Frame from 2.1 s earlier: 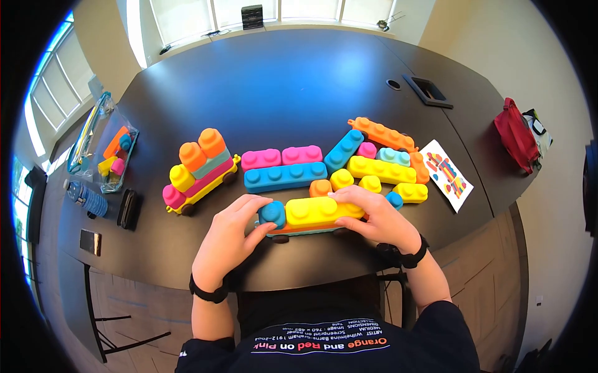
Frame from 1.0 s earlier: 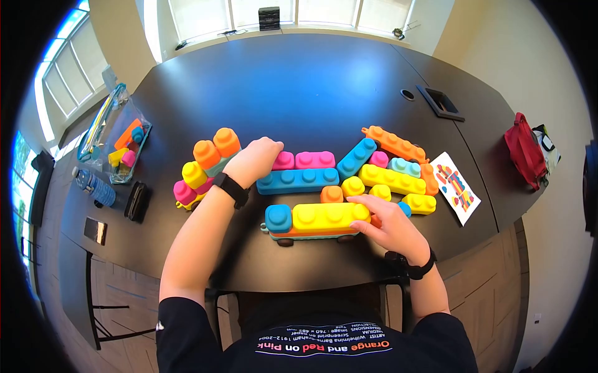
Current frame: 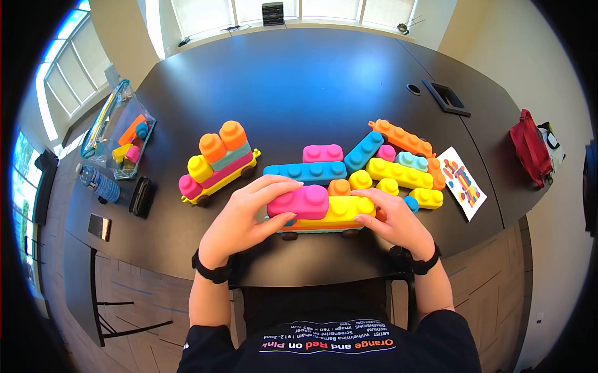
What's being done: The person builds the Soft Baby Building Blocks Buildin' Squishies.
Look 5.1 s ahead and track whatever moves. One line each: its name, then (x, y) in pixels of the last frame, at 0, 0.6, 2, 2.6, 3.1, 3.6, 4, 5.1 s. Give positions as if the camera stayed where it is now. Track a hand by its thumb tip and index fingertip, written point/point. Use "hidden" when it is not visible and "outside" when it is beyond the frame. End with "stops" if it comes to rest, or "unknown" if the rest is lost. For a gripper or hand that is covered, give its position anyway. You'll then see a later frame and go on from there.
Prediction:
pink two-stud block: (298, 202) (296, 207) (295, 205) (293, 206) (296, 206) (298, 205) (303, 218) (303, 218)
pink two-stud block: (322, 153) (322, 153) (353, 200) (349, 203) (352, 202) (354, 202) (356, 202) (354, 215)
long blue four-stud block: (305, 172) (305, 172) (305, 172) (305, 172) (305, 172) (305, 172) (305, 172) (330, 190)
left hand: (291, 217)/(298, 186) (297, 225)/(297, 183) (297, 219)/(285, 190) (297, 218)/(285, 190) (298, 220)/(287, 191) (300, 220)/(289, 190) (272, 183)/(280, 153) (284, 212)/(281, 165)
right hand: (355, 217)/(354, 192) (355, 218)/(354, 191) (371, 197)/(370, 181) (353, 201)/(343, 180) (359, 208)/(356, 177) (361, 212)/(363, 182) (362, 211)/(366, 181) (375, 203)/(392, 159)

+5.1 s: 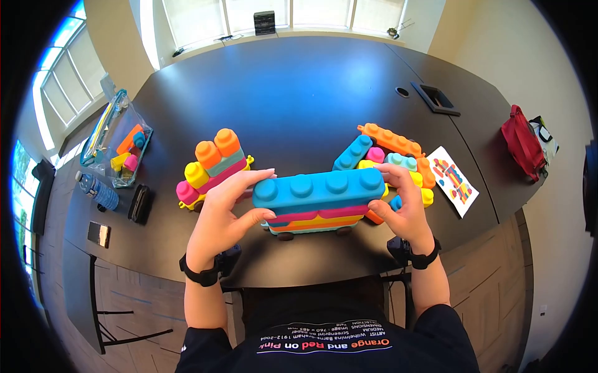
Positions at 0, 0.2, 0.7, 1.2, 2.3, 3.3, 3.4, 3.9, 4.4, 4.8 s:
pink two-stud block: (293, 217) (293, 217) (293, 217) (293, 217) (293, 217) (293, 217) (293, 217) (293, 217) (293, 224) (274, 171)
pink two-stud block: (343, 213) (343, 213) (343, 213) (343, 213) (343, 213) (343, 213) (343, 213) (343, 213) (339, 215) (339, 166)
long blue four-stud block: (319, 190) (321, 191) (319, 194) (318, 194) (321, 196) (321, 196) (320, 196) (322, 194) (320, 195) (315, 139)
small orange one-stud block: hidden hidden hidden hidden hidden (261, 161) (262, 177) (272, 189) (272, 190) (254, 125)
mint wagon with orange, yellow and blue blocks: (315, 227) (315, 227) (315, 227) (315, 227) (315, 227) (315, 227) (315, 227) (315, 227) (313, 227) (307, 183)
left hand: (275, 212)/(272, 168) (282, 214)/(279, 172) (282, 208)/(279, 174) (277, 209)/(275, 178) (296, 164)/(306, 157) (267, 175)/(262, 139) (275, 193)/(263, 159) (291, 201)/(269, 171) (289, 219)/(273, 177) (272, 176)/(264, 140)
right hand: (363, 201)/(377, 159) (366, 197)/(371, 161) (362, 199)/(363, 171) (358, 201)/(358, 171) (364, 205)/(365, 173) (362, 207)/(364, 175) (362, 206)/(364, 174) (362, 201)/(363, 170) (357, 215)/(355, 175) (358, 164)/(364, 117)

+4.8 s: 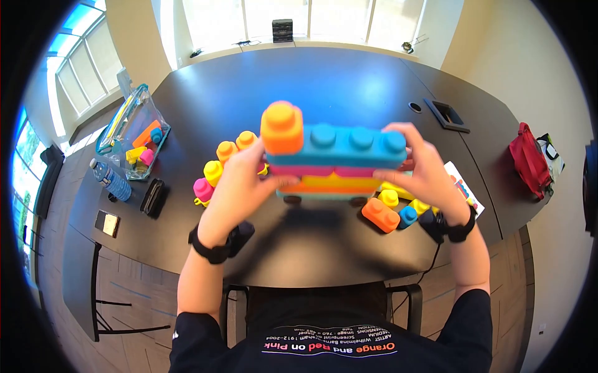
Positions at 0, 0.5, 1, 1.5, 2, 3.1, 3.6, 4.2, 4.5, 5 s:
pink two-stud block: (303, 171) (312, 116) (307, 131) stops
pink two-stud block: (357, 173) (351, 122) (344, 131) (347, 134) stops
long blue four-stud block: (336, 146) (337, 103) (330, 115) stops
small orange one-stud block: (282, 129) (309, 85) (299, 103) stops
mint wagon with orange, yellow and blue blocks: (326, 187) (325, 136) (323, 147) (325, 149) stops
yellow wagon with stepped blocks: (221, 168) (241, 165) (254, 160) (261, 157) (263, 155) (253, 160) stops
orange wheeled wagon base: (399, 151) (399, 151) (399, 151) (399, 151) (399, 151) (333, 223) (325, 227) (336, 224) stops
blue three-stud block: (366, 165) (366, 165) (366, 165) (366, 165) (366, 165) (366, 165) (366, 165) (366, 165) (366, 165) (377, 149)
left hand: (294, 179)/(288, 144) (252, 156)/(232, 122) (259, 150)/(253, 130) (267, 145)/(258, 129) (265, 147)/(259, 118) (294, 213)/(295, 186) (303, 243)/(308, 214) (308, 240)/(311, 213) (311, 241)/(315, 213) (312, 241)/(316, 213)
right hand: (374, 173)/(382, 129) (362, 119)/(366, 96) (355, 128)/(357, 106) (356, 132)/(359, 110) (366, 119)/(368, 100) (357, 239)/(348, 207) (347, 239)/(343, 213) (370, 207)/(371, 189) (386, 160)/(383, 150) (395, 138)/(394, 125)

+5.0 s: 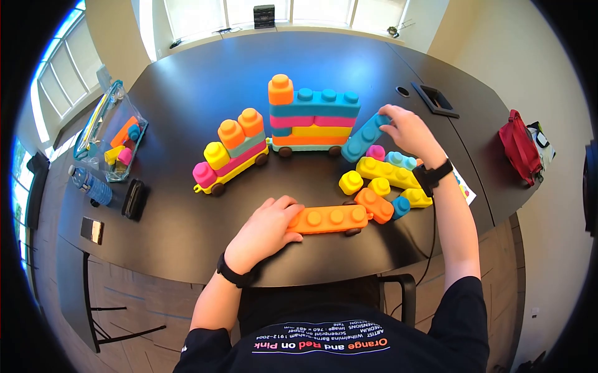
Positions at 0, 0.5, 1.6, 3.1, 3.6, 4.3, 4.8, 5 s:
orange wheeled wagon base: (326, 219) (320, 229) (319, 230) (321, 229) stops
blue three-stud block: (365, 137) (317, 209) (315, 214) stops
small yellow one-stud block: (379, 186) (379, 186) (379, 186) (360, 211) (360, 211) (362, 213) stops
orange two-stud block: (374, 205) (374, 205) (374, 205) (374, 205) (374, 205) (374, 205) (387, 184) (359, 186)
left hand: (299, 237)/(301, 207) (295, 225)/(293, 181) (292, 224)/(291, 205) (291, 224)/(291, 204) (292, 223)/(292, 204) (291, 223)/(294, 204) (293, 225)/(294, 202) (287, 226)/(286, 183)
right hand: (384, 125)/(382, 111) (342, 209)/(353, 195) (336, 219)/(350, 208) (358, 215)/(363, 201) (357, 215)/(366, 202) (389, 193)/(393, 183) (391, 193)/(397, 183) (367, 195)/(369, 176)

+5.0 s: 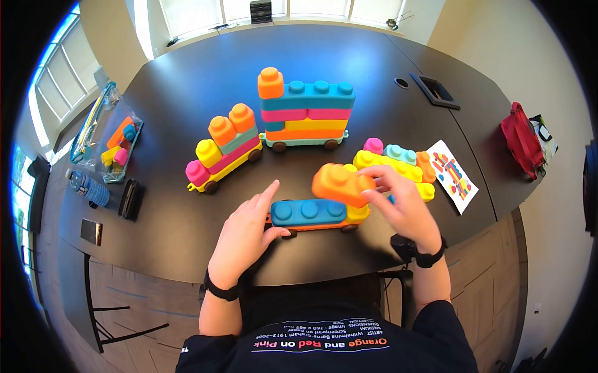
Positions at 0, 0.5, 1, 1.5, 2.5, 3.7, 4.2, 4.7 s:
orange wheeled wagon base: (319, 227) (306, 230) (307, 229) (317, 226) (319, 227) stops
blue three-stud block: (309, 212) (304, 225) (308, 225) (327, 211) (319, 220) (311, 224) stops
orange two-stud block: (343, 185) (295, 210) (297, 209) stops
orange two-stud block: (425, 166) (425, 166) (425, 166) (425, 166) (354, 197) (349, 203) stops
left hand: (280, 223)/(278, 180) (283, 230)/(270, 182) (295, 215)/(288, 190) (294, 214)/(286, 192) (297, 213)/(288, 193) (292, 213)/(285, 191) (294, 214)/(286, 191) (298, 213)/(287, 193)
right hand: (362, 191)/(364, 171) (313, 213)/(309, 192) (314, 214)/(310, 192) (426, 164)/(437, 160) (375, 199)/(372, 181) (350, 210)/(345, 190) (361, 212)/(360, 183) (400, 179)/(402, 158)

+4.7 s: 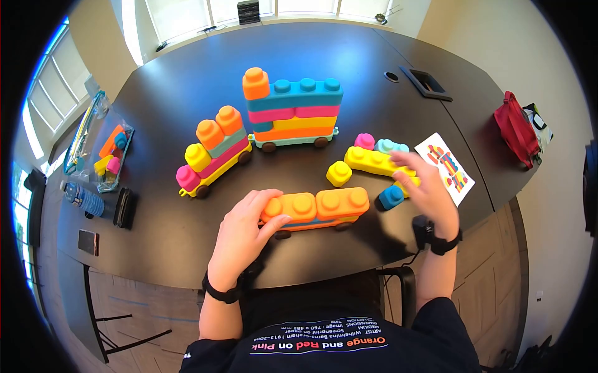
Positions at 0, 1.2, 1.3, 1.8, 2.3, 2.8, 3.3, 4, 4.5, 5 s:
orange wheeled wagon base: (314, 227) (295, 230) (296, 229) (297, 230) (299, 230) (311, 228) stops
orange two-stud block: (289, 208) (288, 221) (288, 220) (291, 220) (293, 221) stops
orange two-stud block: (342, 202) (320, 206) (320, 206) (323, 207) (323, 209) (335, 204) (344, 204) (355, 200) stops
yellow two-stud block: (406, 186) (279, 205) (281, 203) (287, 204) stops
small yellow one-stud block: (339, 173) (339, 173) (339, 173) (339, 173) (339, 173) (339, 173) (340, 173) (333, 199) stops
left hand: (289, 214)/(277, 194) (274, 224)/(262, 176) (272, 215)/(266, 180) (282, 210)/(274, 182) (287, 211)/(277, 185) (285, 211)/(276, 185) (287, 211)/(277, 185) (287, 210)/(276, 185) (288, 209)/(271, 182) (288, 209)/(270, 186)
right hand: (392, 174)/(393, 152) (296, 207)/(308, 184) (296, 206)/(310, 184) (295, 207)/(311, 186) (297, 209)/(311, 184) (328, 203)/(326, 171) (351, 172)/(345, 159) (335, 205)/(334, 182) (334, 204)/(331, 181) (369, 165)/(377, 130)

